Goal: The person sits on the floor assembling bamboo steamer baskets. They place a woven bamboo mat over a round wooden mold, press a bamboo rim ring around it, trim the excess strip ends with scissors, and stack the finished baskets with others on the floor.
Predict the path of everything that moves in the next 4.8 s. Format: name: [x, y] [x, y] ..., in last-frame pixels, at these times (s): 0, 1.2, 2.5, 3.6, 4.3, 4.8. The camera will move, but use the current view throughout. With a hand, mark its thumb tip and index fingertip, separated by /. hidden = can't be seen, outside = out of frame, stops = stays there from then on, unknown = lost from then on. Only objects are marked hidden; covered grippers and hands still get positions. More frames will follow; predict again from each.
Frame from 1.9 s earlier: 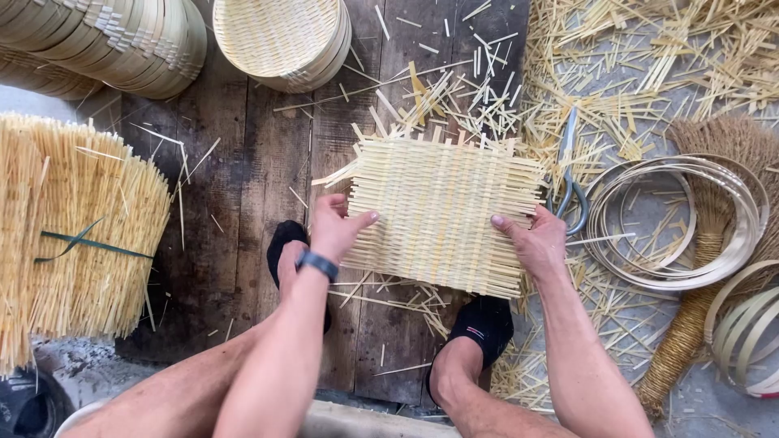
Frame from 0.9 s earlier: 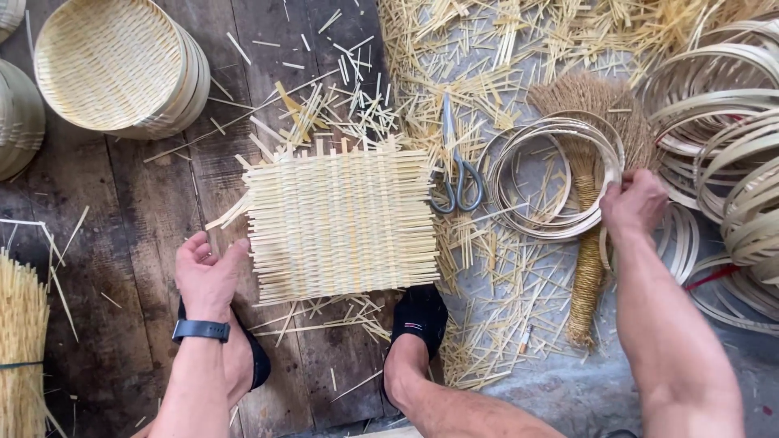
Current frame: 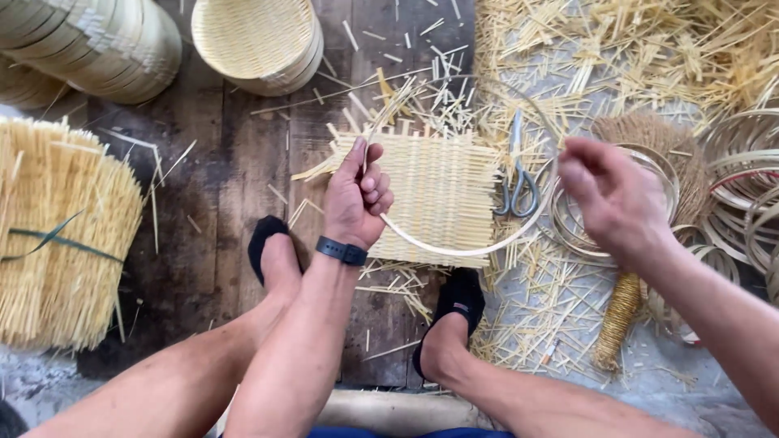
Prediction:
woven bamboo mat: [426, 201] [426, 201] [426, 201] [413, 203] [414, 183] [425, 177]
bamboo rim ring: [463, 165] [412, 191] [410, 204] [413, 211] [404, 180] [407, 182]
metal scissors: [516, 170] [516, 170] [516, 170] [516, 170] [516, 170] [510, 155]
left hand: [360, 146]/[380, 156] [359, 186]/[349, 173] [362, 187]/[353, 180] [408, 152]/[402, 161] [389, 240]/[403, 222] [412, 198]/[407, 148]
right hand: [566, 168]/[570, 147] [467, 191]/[471, 184] [432, 213]/[452, 182] [434, 153]/[436, 175] [509, 206]/[513, 201] [497, 201]/[518, 181]

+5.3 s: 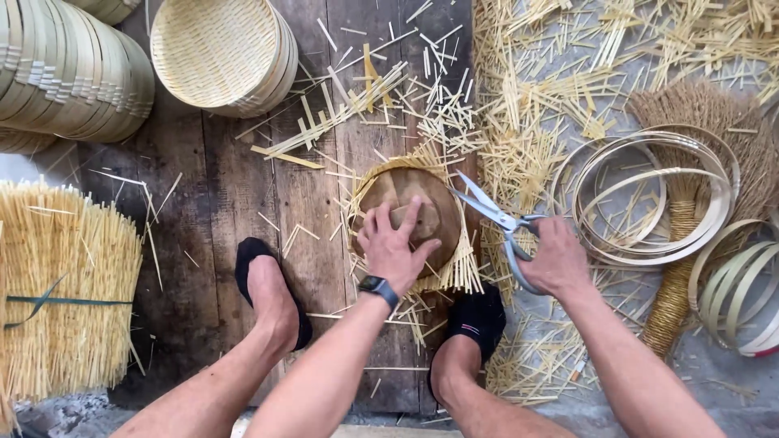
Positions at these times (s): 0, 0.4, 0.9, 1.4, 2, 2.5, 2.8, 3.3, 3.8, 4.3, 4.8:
woven bamboo mat: [411, 226] [423, 230] [424, 238] [418, 235] [412, 227] [414, 223] [409, 225] [410, 220] [413, 223] [415, 217] [420, 224]
bamboo rim ring: [408, 223] [418, 225] [424, 231] [421, 231] [418, 222] stops
round wooden mold: [409, 220] [418, 223] [425, 231] [421, 230] stops
metal scissors: [505, 223] [502, 212] [491, 201] [490, 197] [495, 195] [497, 194] [498, 201] [498, 198] [485, 197] [494, 199] [498, 198]
left hand: [437, 246]/[418, 195] [437, 246]/[429, 202] [448, 269]/[449, 223] [445, 258]/[443, 220] [440, 242]/[409, 186] [433, 246]/[423, 185] [425, 248]/[423, 187] [423, 246]/[427, 188] [406, 250]/[446, 207] [443, 255]/[435, 217] [454, 251]/[428, 197]
right hand: [505, 244]/[536, 232] [522, 221]/[534, 226] [504, 213]/[529, 203] [510, 204]/[527, 198] [519, 207]/[534, 204] [508, 208]/[530, 200] [524, 210]/[538, 215] [513, 208]/[531, 203] [507, 220]/[530, 198] [504, 203]/[532, 209] [520, 219]/[533, 208]

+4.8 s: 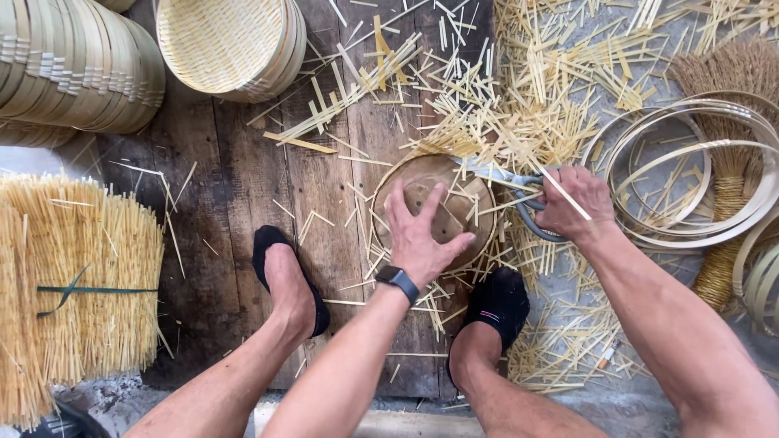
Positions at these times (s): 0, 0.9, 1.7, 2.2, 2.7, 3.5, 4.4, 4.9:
woven bamboo mat: [433, 212] [431, 211] [426, 215] [427, 221] [418, 223] [447, 233] [448, 233] [437, 223]
bamboo rim ring: [433, 212] [431, 211] [426, 215] [427, 221] [418, 223] [447, 233] [448, 233] [437, 223]
round wooden mold: [433, 212] [431, 211] [427, 215] [427, 221] [417, 224] [445, 235] [448, 228] [439, 218]
metal scissors: [517, 181] [516, 185] [517, 182] [557, 161] [613, 202] [543, 160] stops
left hand: [470, 239]/[441, 183] [457, 232]/[422, 173] [428, 242]/[436, 174] [426, 248]/[447, 196] [437, 242]/[401, 187] [460, 174]/[444, 172] [389, 225]/[391, 224] [401, 249]/[406, 253]
right hand: [541, 202]/[555, 191] [547, 200]/[556, 194] [535, 204]/[554, 194] [550, 186]/[579, 203] [600, 218]/[616, 209] [498, 224]/[502, 222] [500, 243]/[499, 237] [480, 252]/[488, 252]

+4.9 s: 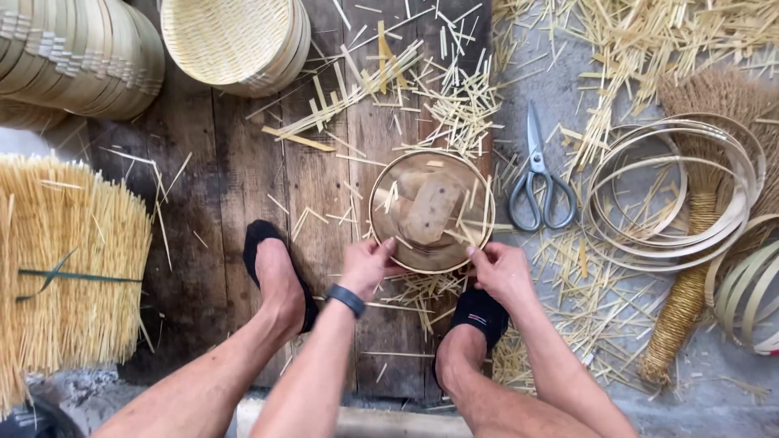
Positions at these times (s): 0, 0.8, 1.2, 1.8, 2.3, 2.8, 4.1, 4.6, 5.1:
woven bamboo mat: [432, 212] [388, 219] [407, 178] outside [216, 29] stops
woven bamboo mat: hidden hidden hidden outside outside outside [410, 211] [418, 210] [407, 205]
bamboo rim ring: [432, 212] [388, 219] [407, 178] outside [216, 29] stops
round wooden mold: [432, 211] [530, 212] [536, 217] [530, 232] [469, 217] [419, 207] hidden hidden hidden
left hand: [393, 239]/[397, 244] [339, 182]/[347, 185] [403, 252]/[421, 227] [238, 73]/[249, 57] [321, 117]/[305, 93] [230, 169]/[208, 135] [347, 214]/[309, 194] [359, 215]/[346, 200] [357, 176]/[344, 152]
right hand: [470, 245]/[477, 246] [579, 221]/[543, 188] [570, 231]/[553, 195] [575, 244]/[549, 220] [524, 211]/[486, 185] [454, 226]/[450, 224] [480, 214]/[480, 207] [578, 222]/[604, 217] [662, 268]/[663, 259]

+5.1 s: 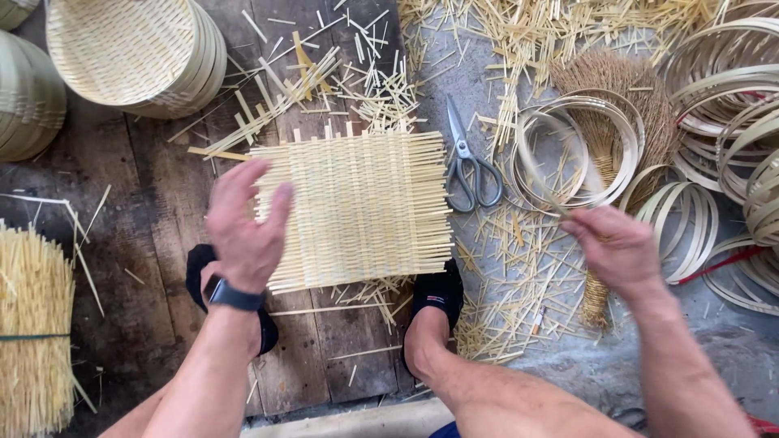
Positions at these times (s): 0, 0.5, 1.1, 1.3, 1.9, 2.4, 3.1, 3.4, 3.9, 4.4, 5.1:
woven bamboo mat: [353, 211] [353, 211] [353, 211] [353, 211] [353, 211] [353, 211] [353, 211] [353, 211] [353, 211] [347, 188] [349, 186]
bamboo rim ring: [560, 164] [409, 221] [415, 302] [352, 173] [352, 226] [345, 191] [353, 196] [357, 197] stops
left hand: [286, 184]/[269, 163] [338, 187]/[366, 189] [311, 169]/[353, 235] [223, 171]/[265, 177] [268, 172]/[276, 201] [279, 184]/[274, 183] [296, 206]/[288, 200] [300, 211]/[291, 204] [301, 214]/[291, 207] [340, 149]/[343, 141] [341, 149]/[345, 141]
right hand: [565, 224]/[565, 217] [418, 200]/[407, 132] [353, 224]/[345, 212] [462, 113]/[440, 132] [417, 149]/[413, 171] [404, 182]/[408, 178] [409, 182]/[416, 175] [413, 184]/[420, 178] [414, 186]/[419, 177] [325, 272]/[323, 214] [327, 265]/[324, 216]

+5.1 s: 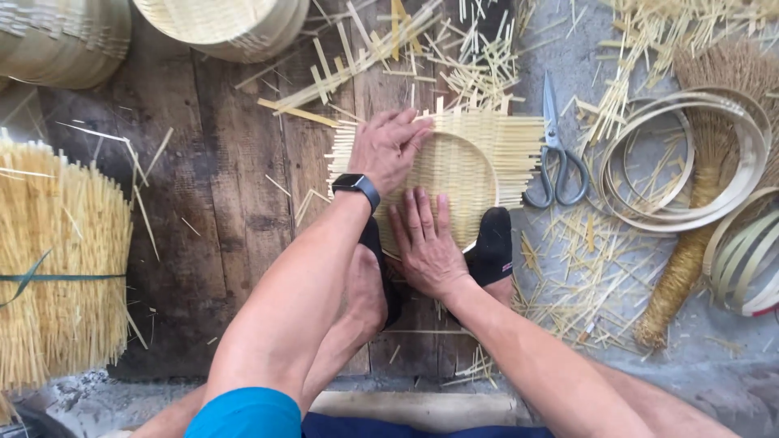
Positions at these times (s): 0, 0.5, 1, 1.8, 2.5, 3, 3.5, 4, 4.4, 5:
woven bamboo mat: [438, 185] [443, 179] [436, 193] [429, 209] [477, 196] [457, 197] [455, 203] [456, 205] [462, 211] [456, 214]
bamboo rim ring: [436, 195] [437, 192] [434, 206] [423, 213] [447, 150] [419, 183] [422, 192] [430, 189] [434, 195] [438, 204]
round wooden mold: hidden hidden hidden hidden [454, 180] [421, 182] [422, 189] [430, 188] [434, 195] [439, 204]
metal scissors: [553, 144] [553, 144] [553, 144] [553, 144] [553, 144] [543, 144] [547, 199] [508, 178] [517, 175] [507, 170]
left hand: [425, 133]/[428, 122] [435, 125]/[430, 124] [434, 130]/[423, 144] [408, 138]/[398, 165] [448, 166]/[412, 147] [432, 221]/[435, 151] [403, 216]/[450, 185] [451, 215]/[422, 145] [438, 220]/[454, 152] [435, 221]/[458, 161]
right hand: [388, 256]/[394, 205] [394, 243]/[390, 206] [454, 139]/[454, 138] [470, 151]/[467, 174] [657, 190]/[661, 199] [532, 196]/[563, 174] [526, 230]/[543, 230] [523, 187]/[547, 194] [540, 184]/[556, 188] [527, 181]/[548, 177]

